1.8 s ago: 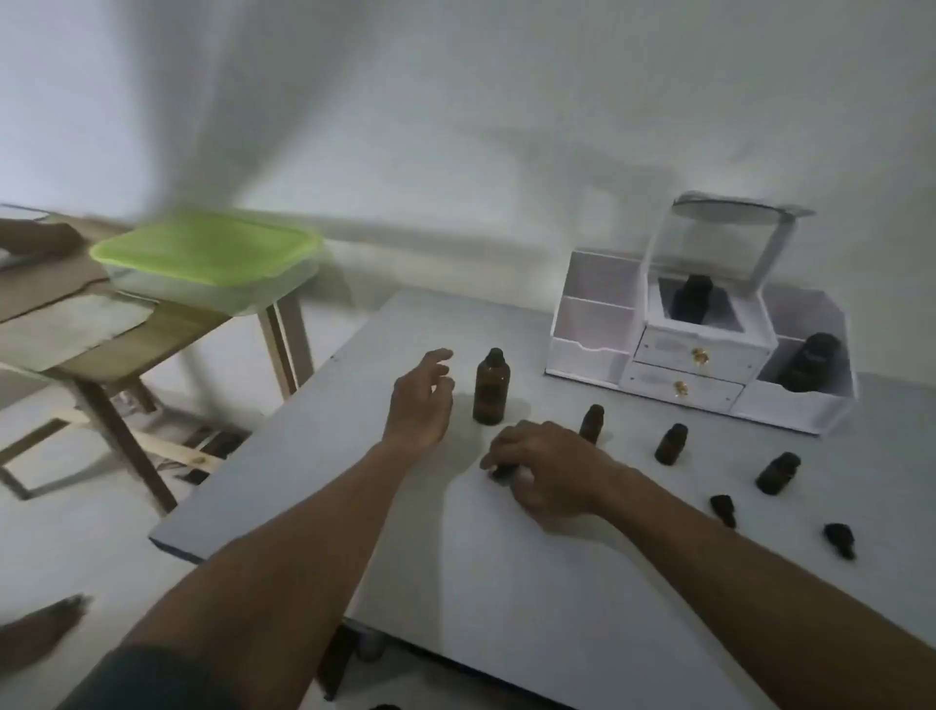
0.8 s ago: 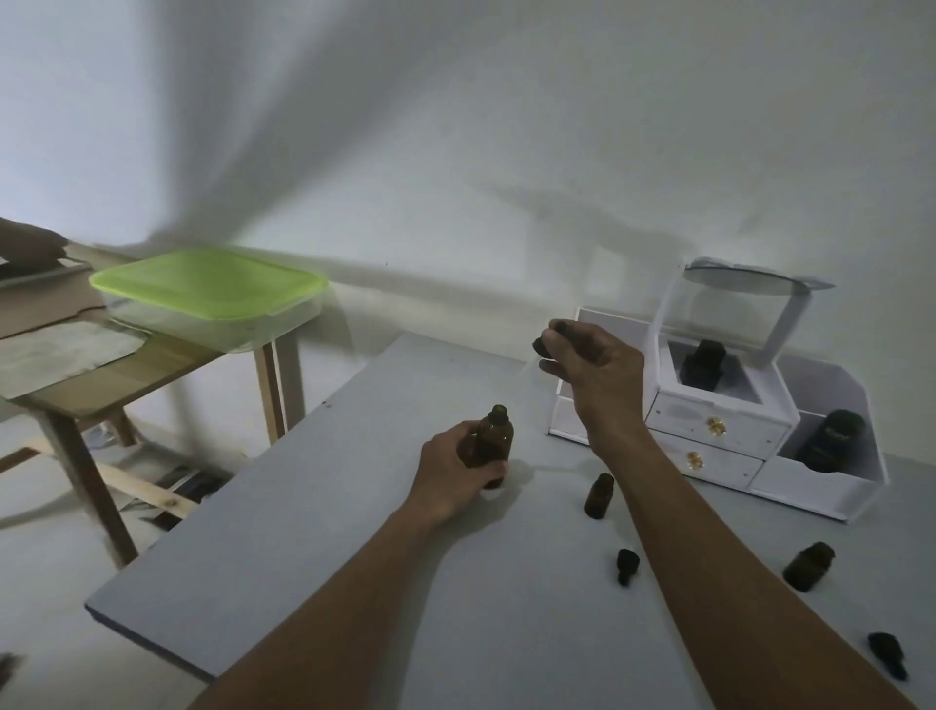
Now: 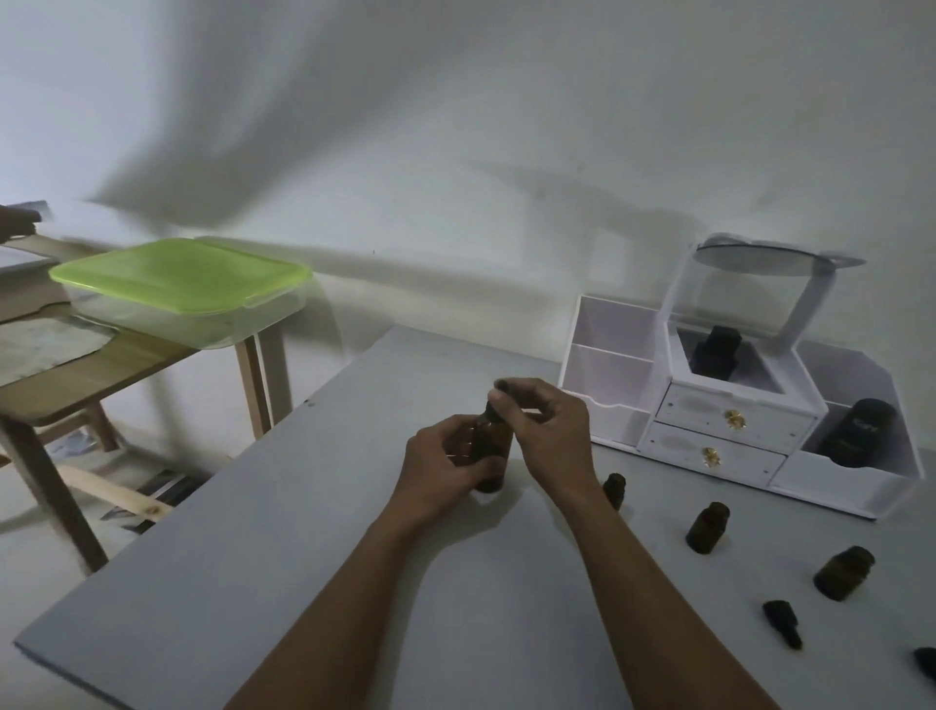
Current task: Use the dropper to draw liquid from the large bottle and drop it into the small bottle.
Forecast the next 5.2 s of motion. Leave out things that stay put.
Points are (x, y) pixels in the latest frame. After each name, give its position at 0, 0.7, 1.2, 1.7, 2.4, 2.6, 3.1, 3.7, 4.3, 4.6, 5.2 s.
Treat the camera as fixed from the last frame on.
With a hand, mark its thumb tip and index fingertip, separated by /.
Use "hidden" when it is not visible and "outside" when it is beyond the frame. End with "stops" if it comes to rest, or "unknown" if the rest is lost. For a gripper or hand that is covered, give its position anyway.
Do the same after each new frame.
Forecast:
large glass dropper with black cap: (499, 398) (499, 398) (500, 394) (564, 302) (683, 383) (673, 389) (666, 402) (660, 411) (660, 391) (611, 344) (552, 339)
left hand: (502, 457)/(489, 421) (503, 457)/(492, 421) (502, 458)/(491, 422) (490, 470)/(465, 410) (636, 512)/(601, 455) (636, 514)/(606, 461) (621, 503)/(610, 469) (619, 501)/(611, 469) (626, 506)/(598, 456) (543, 506)/(533, 489) (504, 469)/(471, 410)
right hand: (494, 391)/(497, 382) (495, 386)/(496, 383) (497, 377)/(499, 374) (571, 280)/(573, 269) (688, 365)/(688, 357) (679, 371)/(678, 361) (667, 381)/(670, 373) (661, 386)/(662, 382) (661, 367)/(664, 359) (619, 324)/(622, 309) (560, 319)/(562, 309)

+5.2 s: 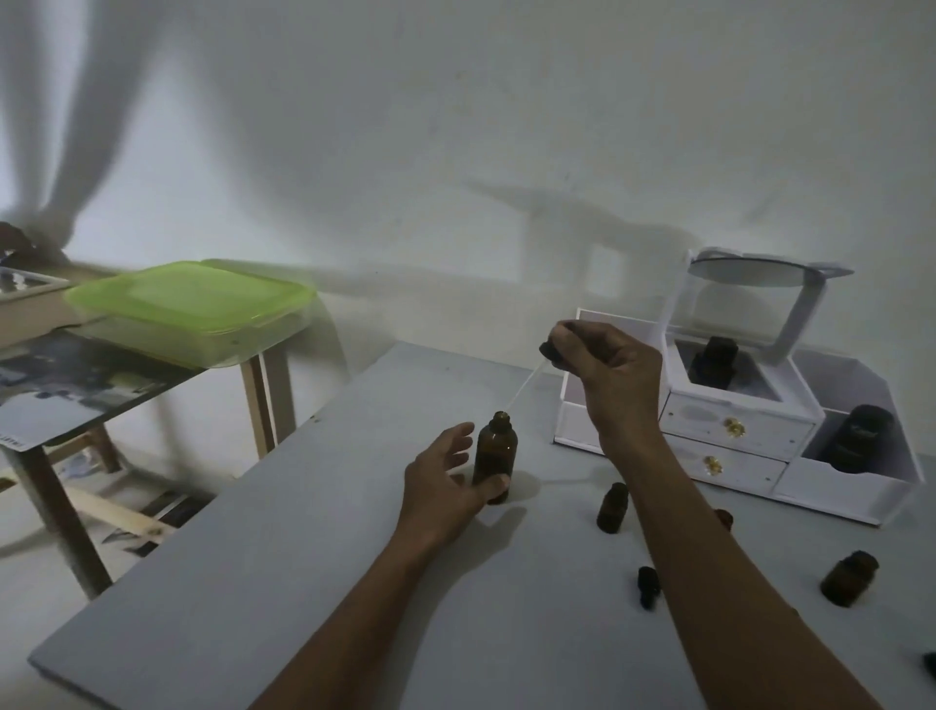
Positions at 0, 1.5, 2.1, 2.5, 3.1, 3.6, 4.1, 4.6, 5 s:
large glass dropper with black cap: (553, 351) (500, 408) (601, 317) (683, 385) (664, 413) (656, 420) (664, 411) (603, 363) (549, 349)
left hand: (509, 481)/(475, 423) (505, 471)/(488, 431) (476, 494)/(449, 458) (614, 534)/(591, 492) (628, 515)/(619, 484) (625, 512)/(612, 479) (629, 512)/(605, 466) (485, 483)/(468, 456) (514, 473)/(491, 424)
right hand: (559, 332)/(561, 322) (497, 388)/(496, 386) (605, 292)/(607, 288) (683, 365)/(683, 359) (661, 388)/(667, 382) (652, 394)/(657, 396) (661, 386)/(667, 380) (610, 342)/(611, 328) (555, 328)/(558, 318)

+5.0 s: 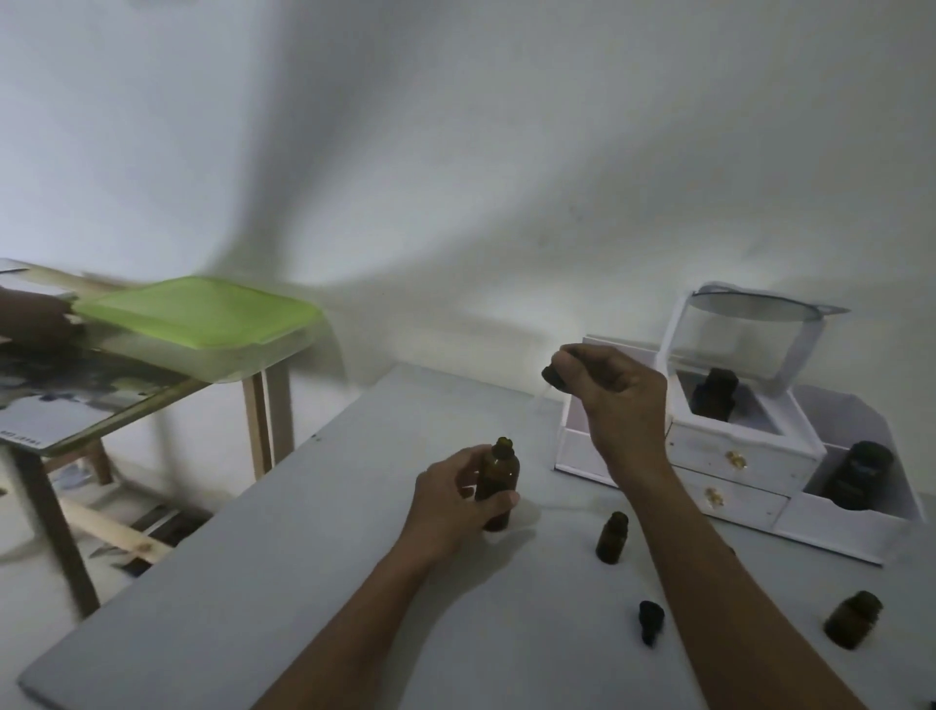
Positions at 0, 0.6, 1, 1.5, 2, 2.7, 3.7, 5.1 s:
large glass dropper with black cap: (554, 376) (505, 433) (504, 443) (504, 444) (529, 372) (681, 424) (661, 449) (655, 453)
left hand: (516, 499)/(494, 448) (513, 491)/(493, 450) (513, 489)/(494, 448) (512, 490)/(496, 451) (510, 503)/(477, 452) (632, 549)/(606, 493) (636, 547)/(626, 514) (632, 550)/(621, 512)
right hand: (560, 356)/(564, 347) (502, 414)/(502, 411) (499, 422)/(500, 425) (499, 421)/(500, 426) (531, 350)/(531, 347) (688, 402)/(688, 393) (663, 425)/(668, 419) (657, 431)/(659, 422)

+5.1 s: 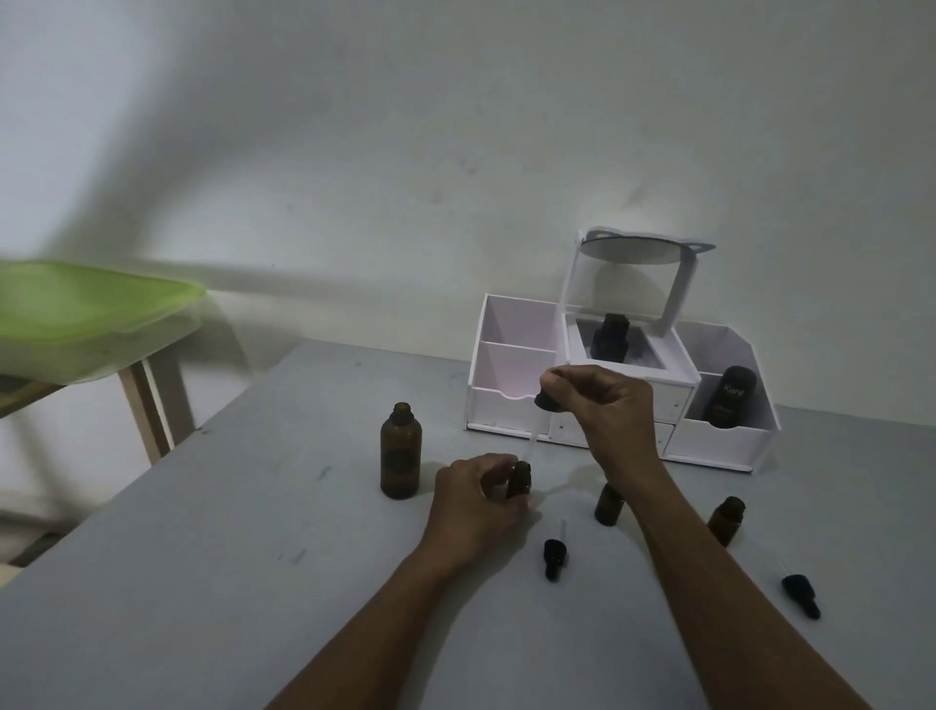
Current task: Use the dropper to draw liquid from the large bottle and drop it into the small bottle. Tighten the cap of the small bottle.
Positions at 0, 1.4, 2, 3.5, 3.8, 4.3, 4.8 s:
large glass dropper with black cap: (548, 400) (431, 330) (407, 402) stops
small dropper with black cap: (554, 556) (554, 556) (554, 556) (528, 459) stops
left hand: (534, 495)/(524, 461) (411, 473)/(390, 422) (412, 473)/(392, 423) (530, 494)/(531, 464) stops
right hand: (545, 377)/(546, 369) (431, 307)/(429, 303) (399, 398)/(405, 372) (519, 463)/(523, 445) (519, 463)/(519, 439) (523, 466)/(519, 436) (518, 467)/(521, 425)

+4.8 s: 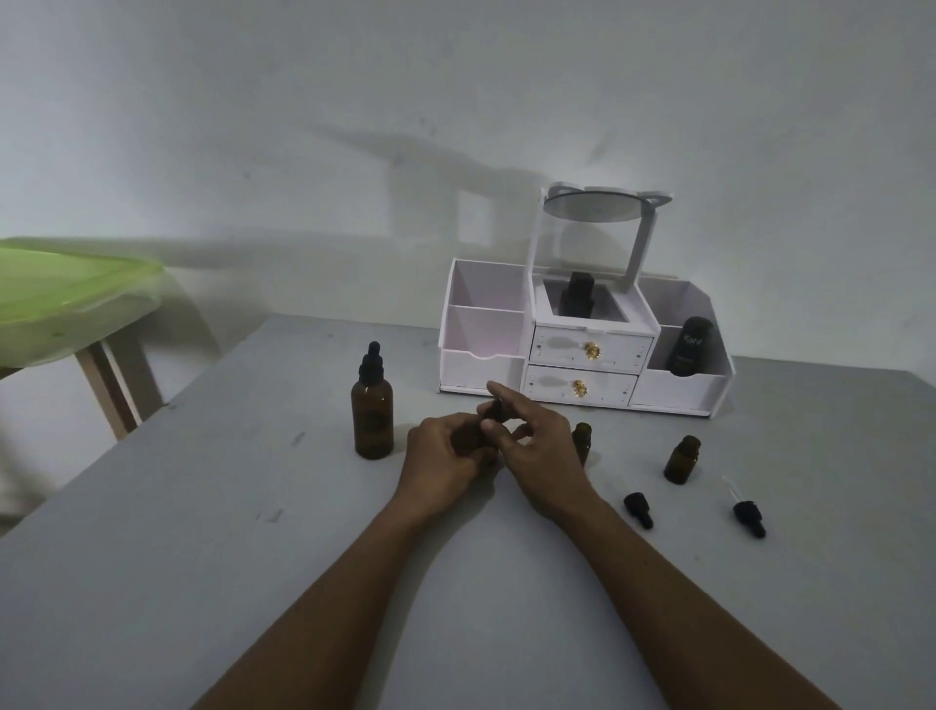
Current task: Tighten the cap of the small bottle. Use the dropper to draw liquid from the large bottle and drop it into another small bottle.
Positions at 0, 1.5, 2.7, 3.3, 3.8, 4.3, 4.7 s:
left hand: (498, 444)/(499, 417) (497, 447)/(502, 428) (502, 449)/(507, 429) (425, 430)/(411, 441) (400, 422)/(357, 377) (387, 422)/(363, 387) (389, 422)/(365, 389)
right hand: (487, 420)/(490, 380) (475, 422)/(494, 383) (485, 420)/(489, 388) (458, 351)/(469, 329) (359, 340)/(369, 328) (366, 350)/(365, 347) (359, 332)/(362, 332)

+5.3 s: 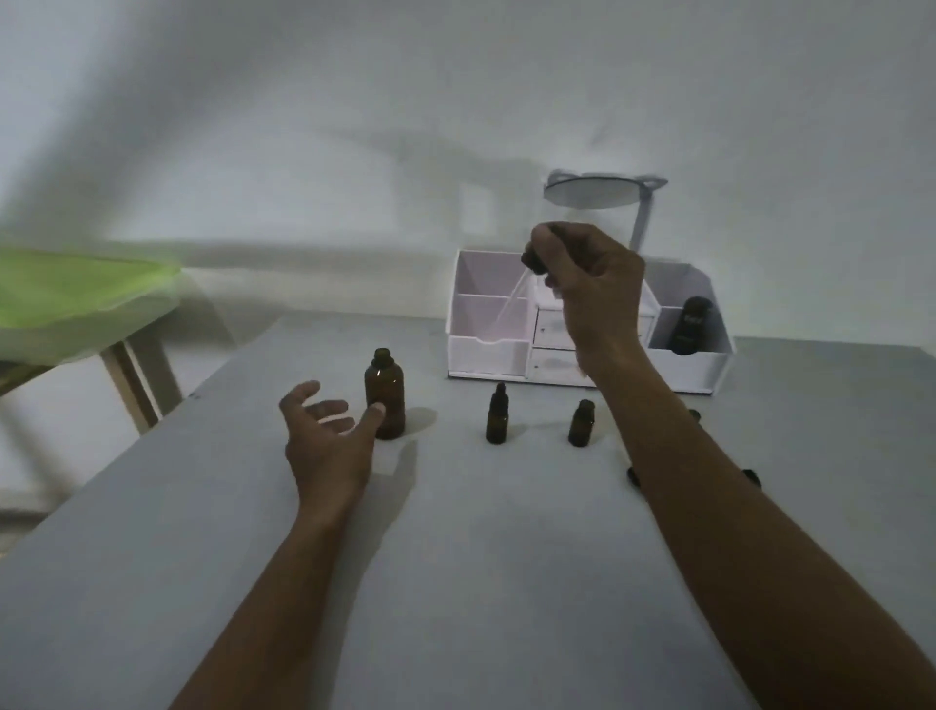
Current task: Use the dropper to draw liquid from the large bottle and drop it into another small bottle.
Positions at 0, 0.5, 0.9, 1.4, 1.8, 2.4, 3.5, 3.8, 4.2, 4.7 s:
large glass dropper with black cap: (534, 259) (653, 319) (649, 326) (634, 339) (627, 349) (643, 302) (402, 291) (380, 334) (383, 355) (382, 355)
left hand: (382, 404)/(321, 379) (579, 458)/(557, 428) (611, 428)/(578, 390) (598, 428)/(584, 401) (598, 427)/(583, 399) (593, 441)/(566, 402) (405, 405)/(382, 370) stops
right hand: (541, 235)/(539, 232) (657, 299)/(654, 296) (658, 307)/(655, 303) (638, 320)/(639, 312) (629, 329)/(630, 323) (649, 279)/(649, 270) (403, 267)/(403, 264) (370, 318)/(373, 315) (373, 334)/(378, 339) (374, 332)/(376, 339)

